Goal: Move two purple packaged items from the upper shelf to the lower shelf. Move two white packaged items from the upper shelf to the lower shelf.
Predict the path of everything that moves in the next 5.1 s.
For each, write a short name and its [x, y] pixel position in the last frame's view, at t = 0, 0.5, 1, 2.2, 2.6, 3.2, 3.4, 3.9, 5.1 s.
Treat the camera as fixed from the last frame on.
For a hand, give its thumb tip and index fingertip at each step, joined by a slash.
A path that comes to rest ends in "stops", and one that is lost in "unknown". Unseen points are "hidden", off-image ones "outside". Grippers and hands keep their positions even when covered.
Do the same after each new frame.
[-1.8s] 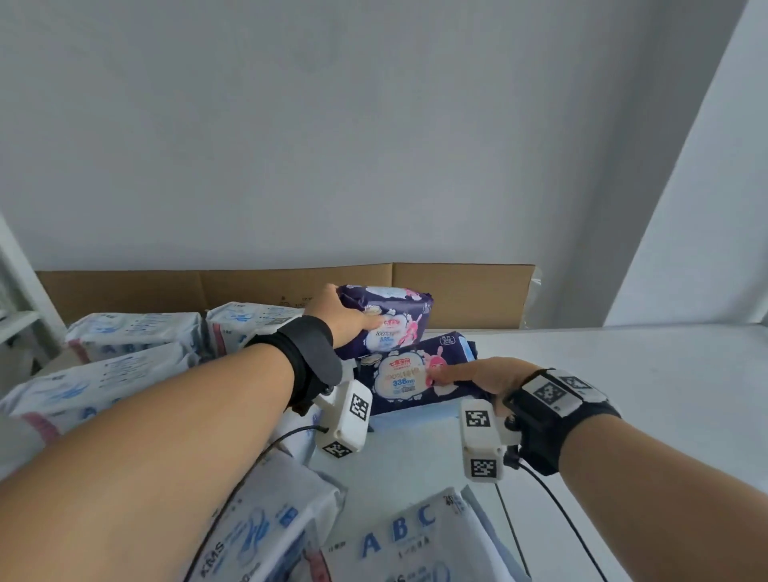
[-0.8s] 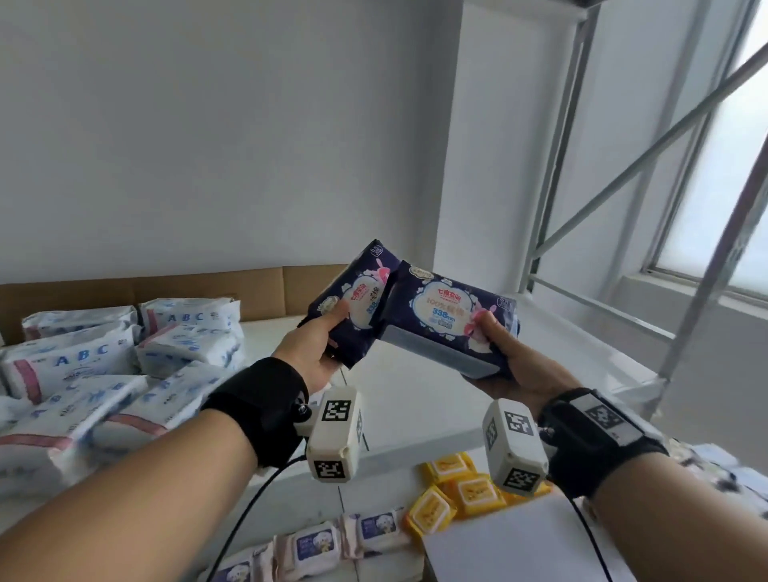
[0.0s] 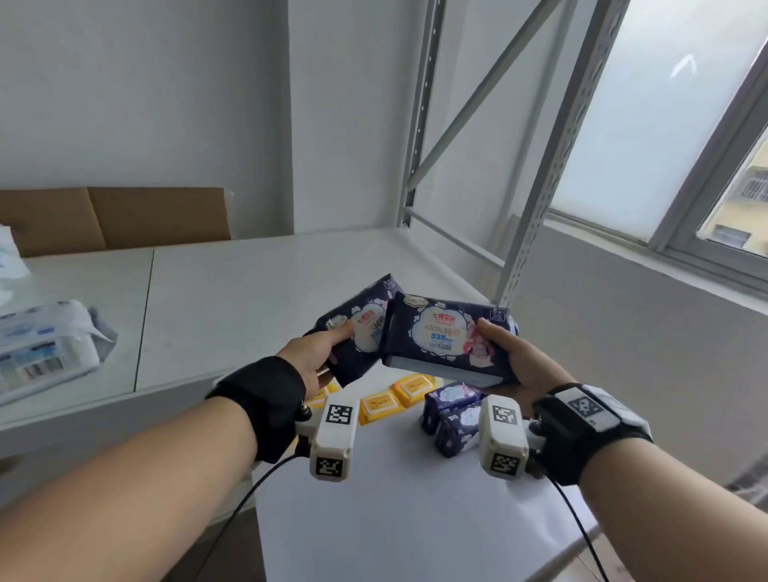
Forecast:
purple sanitary pad pack: [360, 328] [429, 384] [482, 438] [493, 443] [472, 457] stops
purple sanitary pad pack: [449, 338] [518, 381] [541, 448] [519, 474] [490, 482] stops
white ABC pad pack: [46, 349] [46, 349] [46, 349] [46, 349] [46, 349] [46, 349] [46, 349] [46, 349] outside
left hand: [357, 324]/[347, 334] [431, 383]/[417, 384] [486, 448]/[469, 433] [492, 468]/[468, 454] [467, 436]/[446, 436] [96, 407]/[75, 407] outside outside outside
right hand: [475, 322]/[457, 335] [527, 373]/[518, 370] [561, 449]/[538, 425] [541, 473]/[522, 450] [492, 409]/[486, 400] [208, 372]/[223, 363] [95, 380]/[131, 381] [44, 311]/[104, 328] outside/[29, 357]

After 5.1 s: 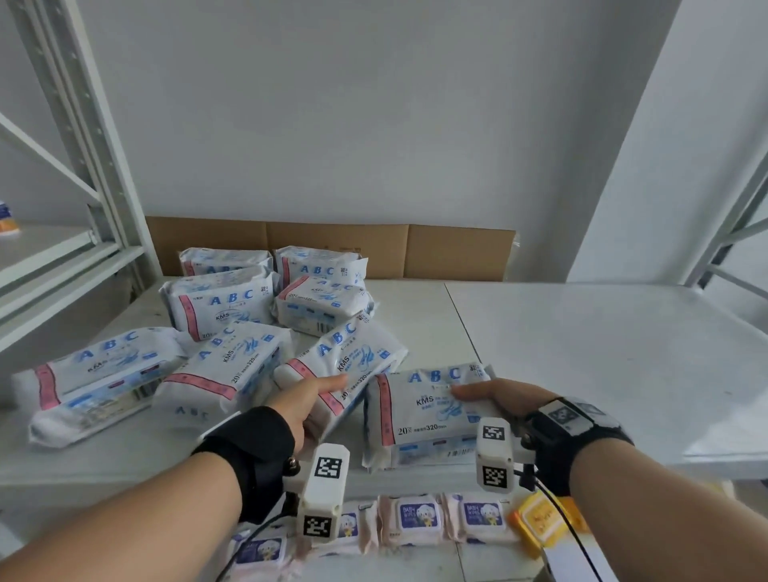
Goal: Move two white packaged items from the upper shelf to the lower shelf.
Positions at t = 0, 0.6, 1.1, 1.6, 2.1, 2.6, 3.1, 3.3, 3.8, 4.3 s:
white ABC pad pack: [342, 370] [511, 368] outside [718, 521] [606, 541] [570, 560] [575, 562] [578, 559] stops
white ABC pad pack: [428, 413] [705, 436] outside outside outside [722, 561] [713, 561] [721, 563] [739, 573] [739, 573]
left hand: [355, 383]/[343, 403] [537, 387]/[505, 396] outside outside outside/[571, 523] outside/[558, 555] outside/[557, 553] outside/[555, 545] [599, 579]/[560, 538] [640, 509]/[597, 483]
right hand: [448, 402]/[451, 404] [753, 459]/[714, 443] outside outside outside outside/[743, 536] [761, 568]/[717, 520] outside/[730, 530] outside/[729, 527] [711, 499]/[692, 479]

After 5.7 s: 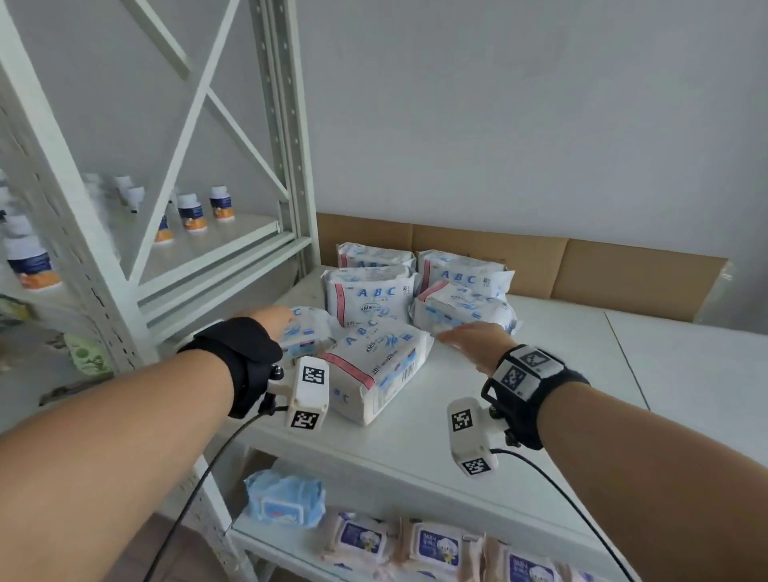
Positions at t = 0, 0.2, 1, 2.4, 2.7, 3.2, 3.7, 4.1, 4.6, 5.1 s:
white ABC pad pack: [302, 332] [302, 332] [337, 319] [591, 369] outside outside outside outside outside outside
white ABC pad pack: [374, 366] [374, 366] [373, 375] outside hidden hidden hidden hidden outside outside
right hand: [435, 335]/[445, 340] [403, 318]/[419, 319] [398, 358]/[403, 361] outside unknown

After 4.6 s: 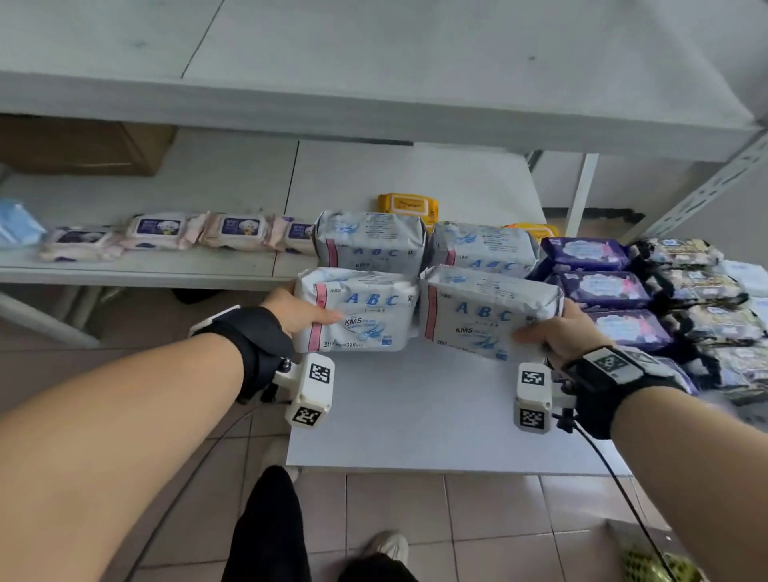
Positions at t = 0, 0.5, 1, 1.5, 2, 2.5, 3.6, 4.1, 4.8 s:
white ABC pad pack: [356, 310] [368, 289] [362, 286] [369, 284] stops
white ABC pad pack: [490, 312] [483, 306] [482, 307] [482, 298] [476, 297] stops
left hand: [344, 320]/[322, 309] [338, 309]/[310, 280] [324, 308]/[308, 278] [323, 300]/[311, 276] [298, 248]/[288, 239] outside outside outside outside
right hand: [513, 341]/[515, 302] [542, 310]/[544, 282] [512, 318]/[521, 277] [518, 304]/[504, 267] [438, 216]/[444, 191] outside outside outside outside

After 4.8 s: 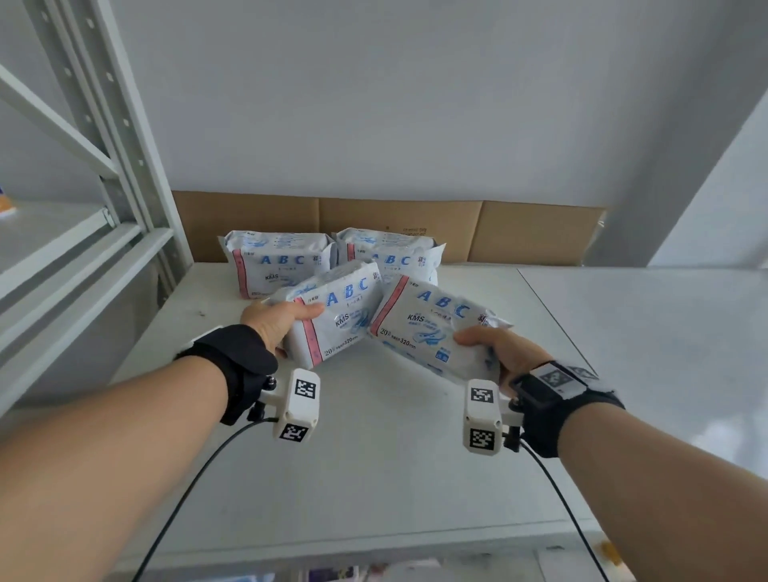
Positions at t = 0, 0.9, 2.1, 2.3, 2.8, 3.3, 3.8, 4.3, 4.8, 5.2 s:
white ABC pad pack: [332, 312] outside outside outside outside outside outside stops
white ABC pad pack: [437, 328] outside outside outside outside outside outside stops
left hand: [325, 311]/[308, 306] outside outside outside outside outside outside outside [435, 377]/[366, 364] [321, 289]/[283, 301]

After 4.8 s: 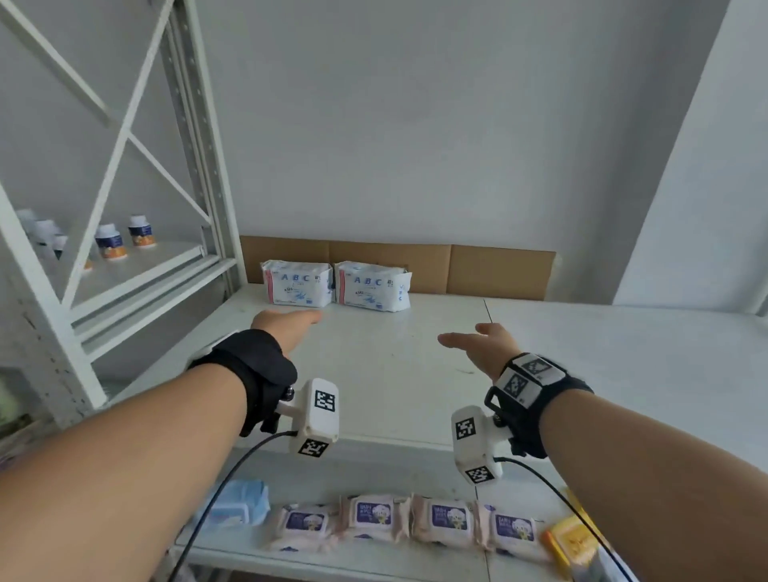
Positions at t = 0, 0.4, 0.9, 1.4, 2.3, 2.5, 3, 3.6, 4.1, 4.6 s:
white ABC pad pack: [298, 283] [298, 283] [298, 283] [298, 279] [320, 260] [338, 262] [491, 382] outside outside outside
white ABC pad pack: [372, 286] [372, 286] [372, 286] [370, 285] [406, 268] [432, 279] [748, 504] outside outside outside
left hand: [321, 311]/[298, 312] [298, 284]/[280, 294] [301, 279]/[276, 276] [292, 287]/[291, 273] [309, 253]/[316, 258] [325, 258]/[335, 261] [475, 383]/[481, 374] outside outside outside
right hand: [440, 336]/[475, 327] [392, 310]/[421, 302] [375, 295]/[420, 275] [370, 295]/[380, 287] [395, 281]/[413, 275] [420, 298]/[437, 288] [742, 576]/[749, 531] outside outside outside

